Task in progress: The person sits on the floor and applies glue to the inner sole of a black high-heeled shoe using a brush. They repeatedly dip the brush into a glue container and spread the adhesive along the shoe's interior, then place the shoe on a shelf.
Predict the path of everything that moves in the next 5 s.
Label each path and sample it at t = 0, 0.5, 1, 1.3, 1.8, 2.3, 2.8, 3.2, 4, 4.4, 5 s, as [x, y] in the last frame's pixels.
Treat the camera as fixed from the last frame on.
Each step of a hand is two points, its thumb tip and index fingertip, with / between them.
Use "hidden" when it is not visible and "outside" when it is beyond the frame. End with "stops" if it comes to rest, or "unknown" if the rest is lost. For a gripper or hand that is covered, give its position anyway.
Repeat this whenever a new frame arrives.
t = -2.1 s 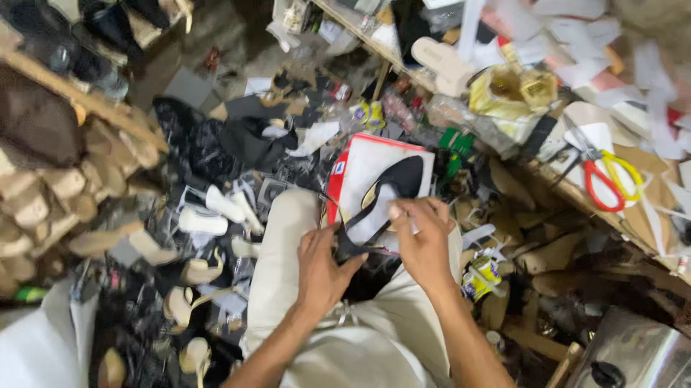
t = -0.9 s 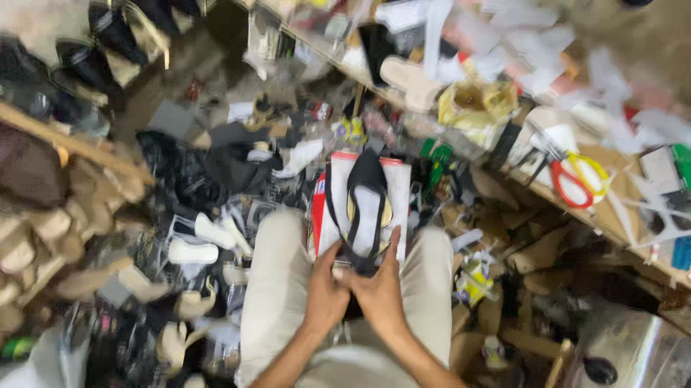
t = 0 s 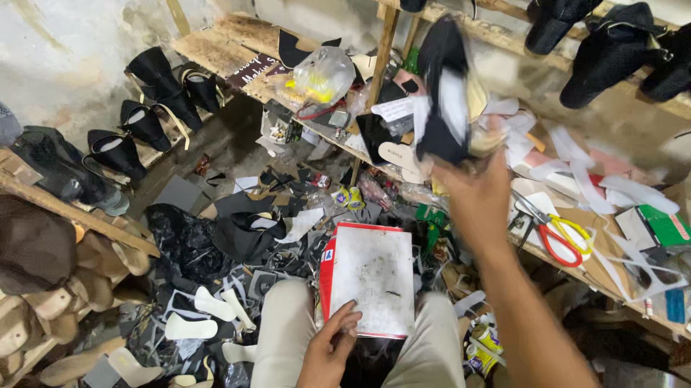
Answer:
black high-heeled shoe: [446, 92] outside [469, 10] [469, 10] hidden hidden hidden hidden hidden hidden hidden
black high-heeled shoe: [554, 22] [554, 22] [548, 48] [544, 68] [400, 285] [370, 284] [377, 266] [397, 285] [485, 261] [485, 261] [399, 285]
glue brush with red tip: [460, 157] [460, 157] [460, 157] [460, 157] [460, 157] [461, 158] [461, 152] [459, 156] [498, 145] [536, 193] [408, 314]
left hand: [354, 332]/[351, 304] [334, 336]/[332, 313] [333, 331]/[332, 310] [350, 320]/[334, 283] [377, 313]/[356, 265] [295, 251]/[321, 235] [311, 245]/[326, 229] [322, 278]/[319, 265] [455, 200]/[431, 150] [436, 227]/[426, 204] [371, 302]/[323, 274]
right hand: [432, 165]/[478, 121] outside [541, 6]/outside [503, 96]/[571, 59] [384, 286]/[387, 231] [471, 165]/[478, 157] [474, 172]/[480, 168] [473, 171]/[476, 167] [506, 162]/[501, 156] [519, 202]/[515, 199] [402, 315]/[406, 295]

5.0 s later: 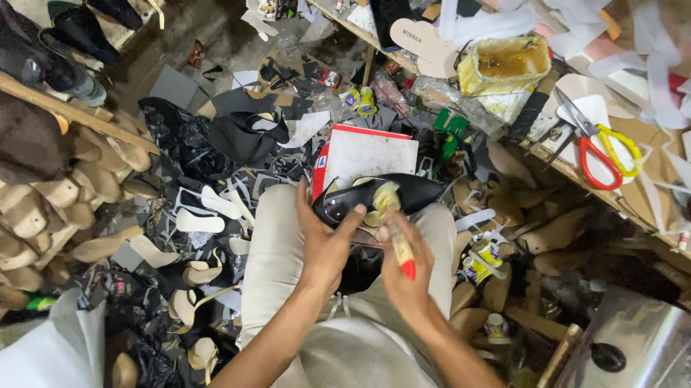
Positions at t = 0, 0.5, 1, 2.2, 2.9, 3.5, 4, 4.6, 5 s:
black high-heeled shoe: [369, 199] [332, 216] [339, 222] [312, 228] [351, 214] [351, 253] [344, 285] [322, 295] [330, 322]
glue brush with red tip: [396, 228] [382, 185] [402, 175] [571, 13] [574, 107] [408, 212] [412, 215] [403, 226] [397, 226]
left hand: [358, 214]/[308, 181] [327, 198]/[303, 153] [318, 191]/[306, 151] [259, 189]/[296, 184] [308, 140]/[343, 143] [293, 169]/[316, 126] [290, 166]/[329, 133] [271, 166]/[302, 130] [293, 197]/[314, 145]
right hand: [391, 229]/[397, 209] [361, 198]/[391, 169] [376, 193]/[404, 155] [543, 33]/[555, 34] [556, 116]/[550, 99] [380, 203]/[385, 181] [376, 218]/[369, 184] [370, 228]/[373, 210] [374, 218]/[371, 189]

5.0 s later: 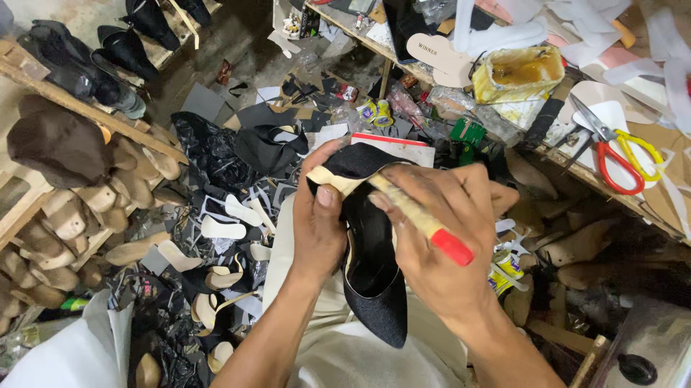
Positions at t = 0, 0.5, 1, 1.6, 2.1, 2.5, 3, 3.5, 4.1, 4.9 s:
black high-heeled shoe: [369, 242] [343, 239] [358, 204] [371, 194] [376, 200] [378, 201] [383, 193] [379, 197] [376, 197] [383, 195]
glue brush with red tip: [416, 216] [391, 251] [613, 48] [585, 34] [552, 41] [624, 23] [595, 73] [410, 186] [406, 174] [432, 172]
left hand: [322, 185]/[339, 143] [291, 153]/[327, 147] [323, 195]/[295, 163] [350, 241]/[326, 203] [356, 244]/[335, 201] [355, 244]/[336, 202] [370, 238]/[346, 203] [367, 238]/[344, 201] stops
right hand: [394, 208]/[392, 179] [385, 247]/[366, 230] [562, 61]/[570, 53] [562, 44]/[567, 54] [538, 61]/[550, 59] [585, 39]/[584, 49] [599, 68]/[588, 76] [402, 193]/[401, 184] [389, 183]/[391, 178] [410, 183]/[410, 178]

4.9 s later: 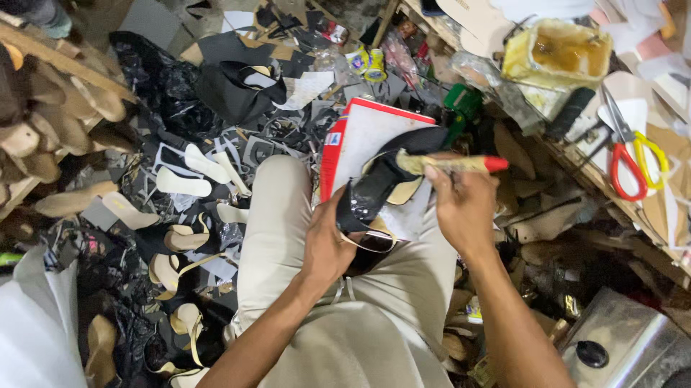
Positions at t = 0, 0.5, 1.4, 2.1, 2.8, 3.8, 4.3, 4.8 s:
black high-heeled shoe: [385, 180] [386, 177] [395, 181] [389, 175] [374, 185] [353, 224] [361, 179] [371, 188]
glue brush with red tip: [448, 164] [431, 167] [434, 171] [416, 186] [452, 147] [411, 208] [428, 198] [628, 63]
left hand: [358, 230]/[340, 185] [362, 230]/[345, 182] [371, 230]/[355, 183] [365, 229]/[344, 185] [353, 211]/[320, 163] [330, 144]/[366, 147] [337, 140]/[319, 101] [337, 226]/[296, 176]
right hand: [422, 174]/[421, 166] [418, 175]/[417, 169] [424, 178]/[423, 172] [399, 194]/[405, 189] [420, 168]/[419, 157] [392, 222]/[386, 203] [411, 196]/[402, 193] [631, 57]/[629, 28]

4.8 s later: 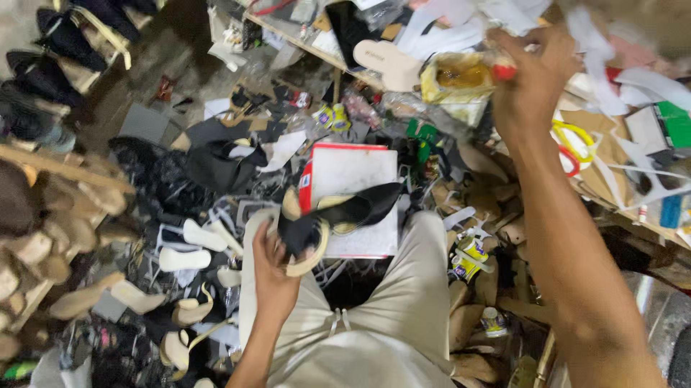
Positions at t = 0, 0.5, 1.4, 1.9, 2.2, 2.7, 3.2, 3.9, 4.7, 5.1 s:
black high-heeled shoe: [337, 216] [361, 207] [352, 209] [338, 205] [335, 203] [345, 209] [352, 227] [312, 195] [320, 198] [320, 196]
glue brush with red tip: [499, 71] [457, 84] stops
white foam insole pad: hidden hidden [455, 160] [327, 197] [329, 198] [339, 200] [345, 233] [314, 220] [322, 218] [321, 217]
left hand: [313, 255]/[270, 218] [332, 252]/[302, 208] [301, 224]/[295, 184] [312, 209]/[280, 182] [317, 197]/[284, 173] [323, 197]/[287, 170] [303, 233]/[301, 203] [312, 202]/[308, 184] [319, 197]/[314, 183] [312, 197]/[303, 182]
right hand: [502, 66]/[489, 47] [502, 63]/[498, 42] [488, 158]/[476, 141] [342, 196]/[340, 187] [341, 197]/[353, 173] [362, 205]/[372, 171] [376, 167]/[385, 133] [319, 247]/[323, 204] [330, 229]/[335, 188] [354, 183]/[366, 149]

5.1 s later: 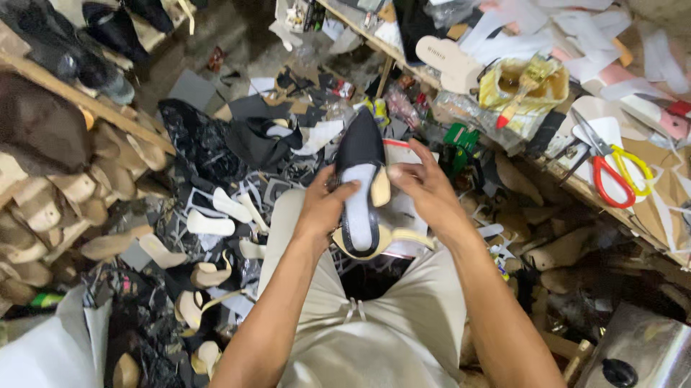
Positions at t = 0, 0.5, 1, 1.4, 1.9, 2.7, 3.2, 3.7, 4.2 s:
black high-heeled shoe: [362, 183] [384, 155] outside outside outside hidden hidden hidden hidden
black high-heeled shoe: hidden outside outside outside outside [386, 207] [395, 210] [401, 214] [402, 204]
glue brush with red tip: [521, 92] [521, 92] [521, 92] [521, 92] [521, 92] [521, 92] [530, 68] [566, 69] [606, 58]
white foam insole pad: [358, 205] [383, 161] hidden hidden hidden hidden hidden hidden hidden
left hand: [354, 183]/[346, 167] [348, 142]/[366, 141] [266, 176]/[282, 155] [242, 193]/[255, 178] [303, 173]/[311, 159] [360, 232]/[349, 185] [363, 239]/[339, 173] [381, 252]/[371, 180] [375, 225]/[359, 173]
right hand: [399, 176]/[415, 144] [391, 209]/[482, 160] outside outside outside [599, 76]/[584, 48] [548, 79]/[545, 53] [542, 87]/[553, 74] [581, 65]/[583, 78]

